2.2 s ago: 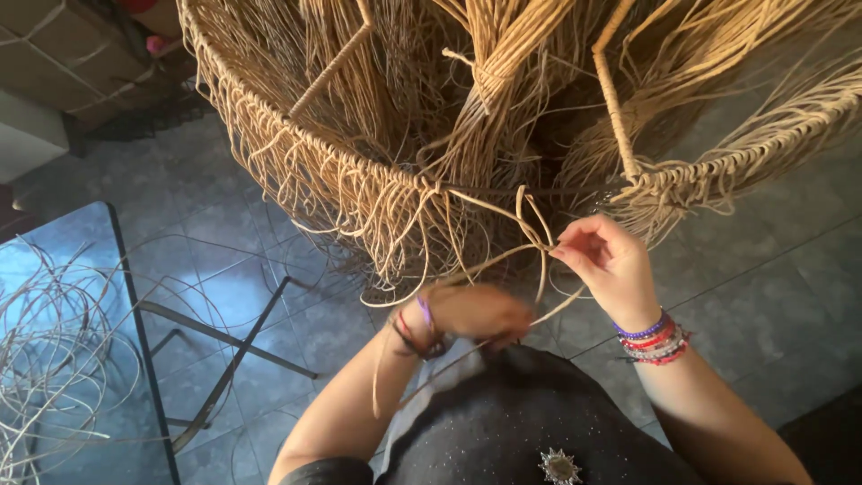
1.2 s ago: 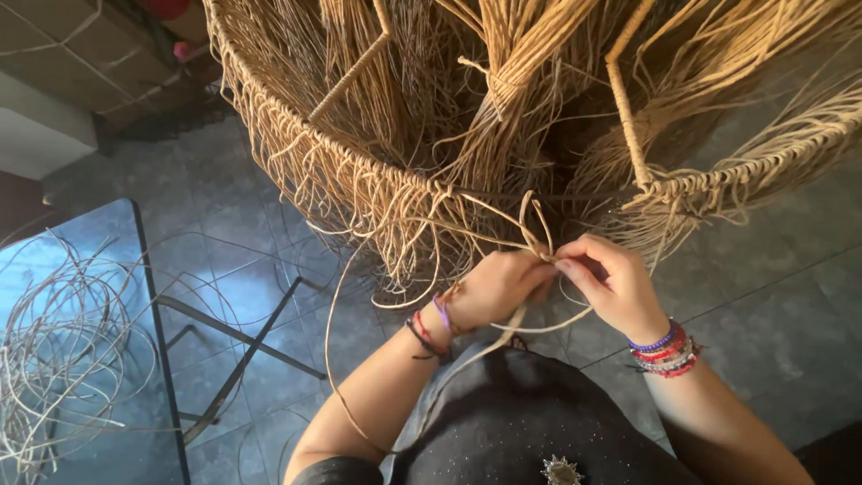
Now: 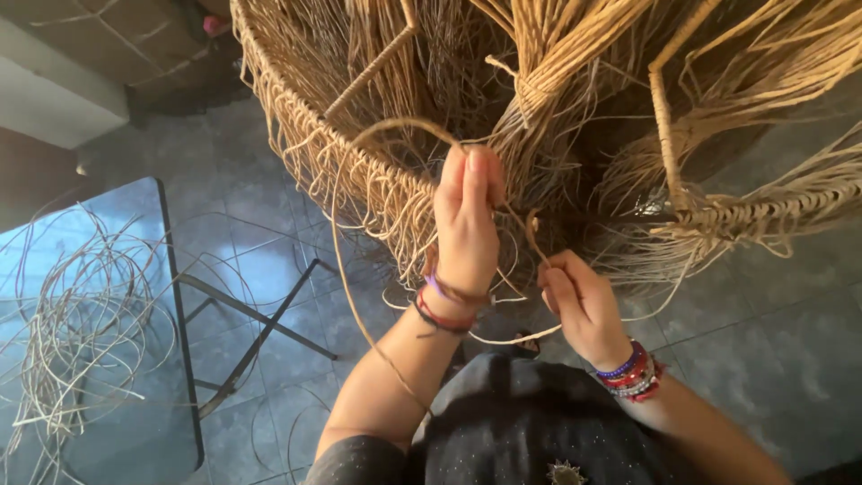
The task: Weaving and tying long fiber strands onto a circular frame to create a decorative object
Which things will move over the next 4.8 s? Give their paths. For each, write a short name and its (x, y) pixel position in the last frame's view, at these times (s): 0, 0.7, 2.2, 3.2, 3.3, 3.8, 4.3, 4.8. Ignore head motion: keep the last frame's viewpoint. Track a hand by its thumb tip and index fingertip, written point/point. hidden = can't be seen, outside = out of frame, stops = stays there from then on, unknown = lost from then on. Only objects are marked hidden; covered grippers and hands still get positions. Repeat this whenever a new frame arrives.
long tan fiber strand: (519, 226) (525, 225) (472, 220) (479, 244) (479, 244) hidden hidden hidden
long tan fiber strand: hidden hidden hidden hidden hidden outside (95, 389) (16, 386)
left hand: (473, 164)/(503, 191) (447, 103)/(465, 154) (445, 280)/(460, 312) (341, 333)/(357, 325) (287, 353)/(303, 347) (129, 406)/(136, 394) (108, 387)/(124, 381) (181, 381)/(177, 389)
right hand: (554, 269)/(538, 289) (550, 282)/(556, 322) (550, 223)/(561, 213) (390, 339)/(356, 316) (343, 354)/(308, 333) (175, 393)/(134, 383) (154, 342)/(155, 343) (98, 328)/(107, 339)

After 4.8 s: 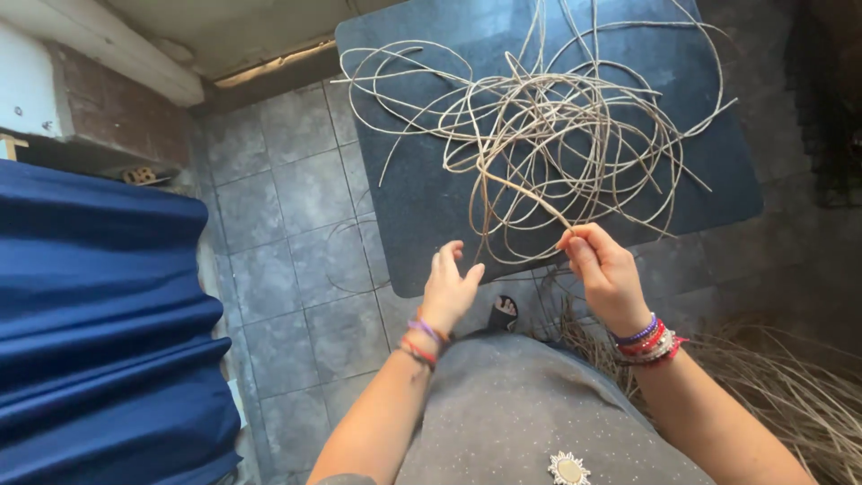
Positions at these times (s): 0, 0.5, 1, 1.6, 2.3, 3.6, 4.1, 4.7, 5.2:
long tan fiber strand: (519, 190) (531, 211) (540, 181) (528, 161) (545, 176) outside outside outside outside
left hand: (483, 269)/(471, 252) (517, 224)/(514, 217) (543, 194)/(557, 184) (551, 186)/(558, 208) (555, 209)/(559, 237) outside outside outside outside
right hand: (573, 239)/(556, 248) (581, 261)/(564, 269) (583, 250)/(584, 226) (562, 265)/(550, 256) (542, 329)/(523, 326) outside outside outside outside

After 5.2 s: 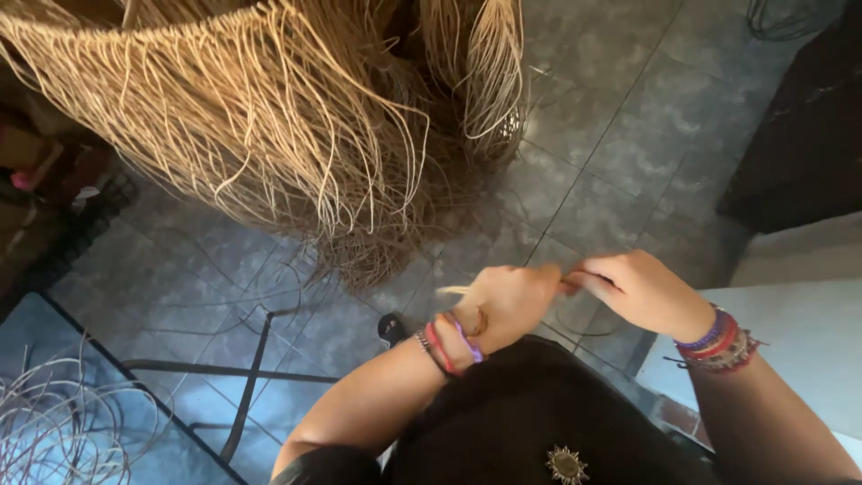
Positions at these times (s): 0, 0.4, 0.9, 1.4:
long tan fiber strand: (559, 280) (543, 245) (518, 259) (461, 231)
left hand: (564, 291)/(544, 292) (470, 276)/(462, 233) (459, 287)/(446, 277) (384, 280)/(393, 278)
right hand: (578, 277)/(569, 293) (622, 250)/(623, 272) (597, 250)/(612, 269) (530, 218)/(549, 232)

